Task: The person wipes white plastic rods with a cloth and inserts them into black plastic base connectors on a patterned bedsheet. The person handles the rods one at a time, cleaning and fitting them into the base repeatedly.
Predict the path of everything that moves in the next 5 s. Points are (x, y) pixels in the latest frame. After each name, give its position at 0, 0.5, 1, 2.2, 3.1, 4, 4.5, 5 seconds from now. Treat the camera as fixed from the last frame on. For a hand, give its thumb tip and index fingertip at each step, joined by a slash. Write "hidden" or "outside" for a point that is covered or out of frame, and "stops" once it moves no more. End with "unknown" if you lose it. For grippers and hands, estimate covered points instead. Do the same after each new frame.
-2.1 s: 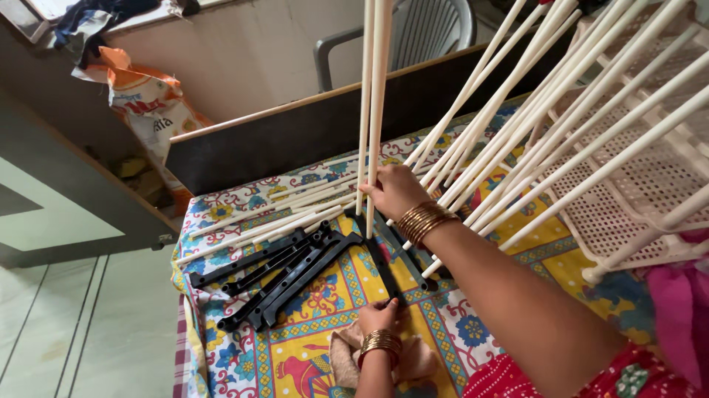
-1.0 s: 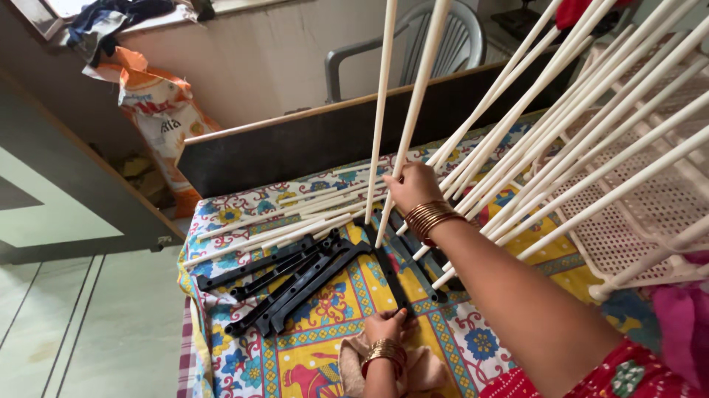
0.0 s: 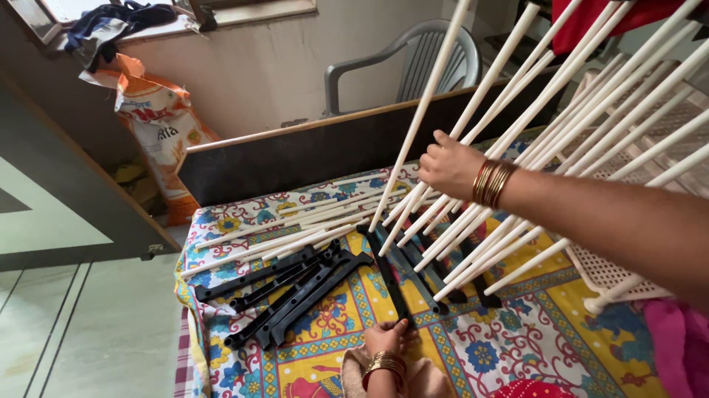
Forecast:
white plastic rod: (452, 138) (447, 139) (446, 131) (441, 137) (472, 166) (472, 175) stops
white plastic rod: (418, 117) (413, 125) (410, 122) (415, 115) (454, 142) (457, 150) stops
black plastic base connector: (388, 276) (387, 277) (388, 275) (383, 273) (384, 269) (387, 252) stops
beige cloth: (399, 376) (399, 376) (399, 376) (399, 376) (399, 376) (374, 363) (358, 297) (363, 304)
left hand: (403, 319)/(402, 324) (404, 320)/(404, 325) (405, 319)/(402, 324) (403, 319)/(402, 323) (404, 313)/(402, 319) (353, 299)/(356, 298) (329, 223)/(325, 215) (332, 214)/(329, 201)
right hand: (431, 178)/(437, 173) (429, 179)/(435, 177) (423, 186)/(423, 173) (419, 185)/(420, 178) (462, 183)/(465, 186) (402, 385)/(390, 353) (377, 316)/(374, 293) (370, 325)/(363, 309)

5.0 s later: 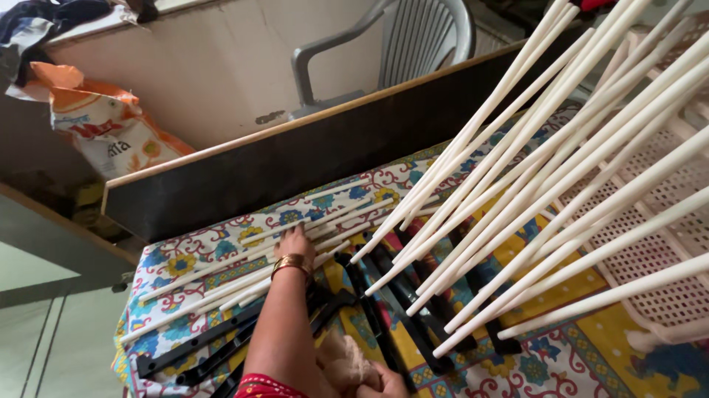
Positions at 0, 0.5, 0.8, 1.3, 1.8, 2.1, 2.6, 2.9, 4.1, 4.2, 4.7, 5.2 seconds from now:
beige cloth: (347, 365) (342, 359) (339, 356) (331, 360) (369, 346) (413, 353) (490, 349) (424, 377) outside outside outside outside
white plastic rod: (260, 250) (254, 267) (252, 275) (245, 247) outside outside outside outside (365, 257) (353, 273) outside outside
left hand: (306, 239)/(301, 222) (293, 247)/(291, 238) (288, 254)/(289, 248) (278, 230)/(277, 226) (366, 386)/(370, 363) outside outside outside outside outside outside outside

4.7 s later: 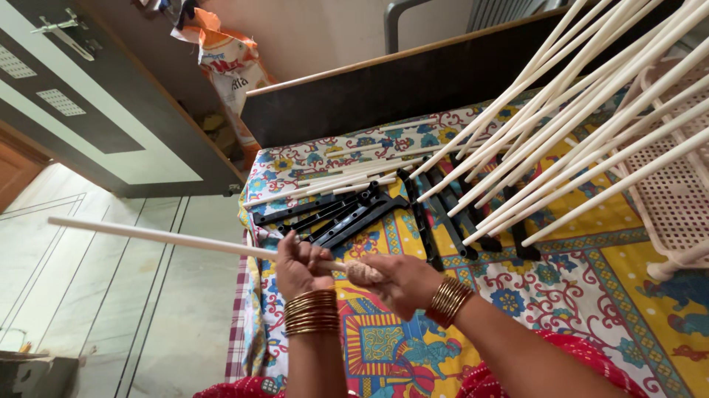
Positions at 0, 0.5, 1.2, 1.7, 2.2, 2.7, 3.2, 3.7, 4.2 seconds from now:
beige cloth: (374, 281) (408, 267) (402, 267) (364, 281) (378, 307) (397, 240) (366, 267) (427, 220) (483, 197)
white plastic rod: (227, 247) (229, 280) (244, 265) (244, 248) (246, 223) (354, 161) (373, 265) (325, 270) (314, 246)
left hand: (288, 232)/(290, 251) (237, 254)/(252, 280) (320, 262)/(325, 263) (315, 256)/(319, 260) (273, 239)/(298, 247) (322, 226)/(326, 218) (348, 275)/(338, 281) (316, 286)/(287, 300) (271, 291)/(262, 297)
right hand: (369, 286)/(361, 269) (394, 252)/(385, 264) (382, 250)/(392, 254) (360, 292)/(361, 271) (354, 283)/(340, 289) (391, 235)/(389, 218) (368, 274)/(353, 256) (422, 225)/(420, 211) (462, 198)/(464, 181)

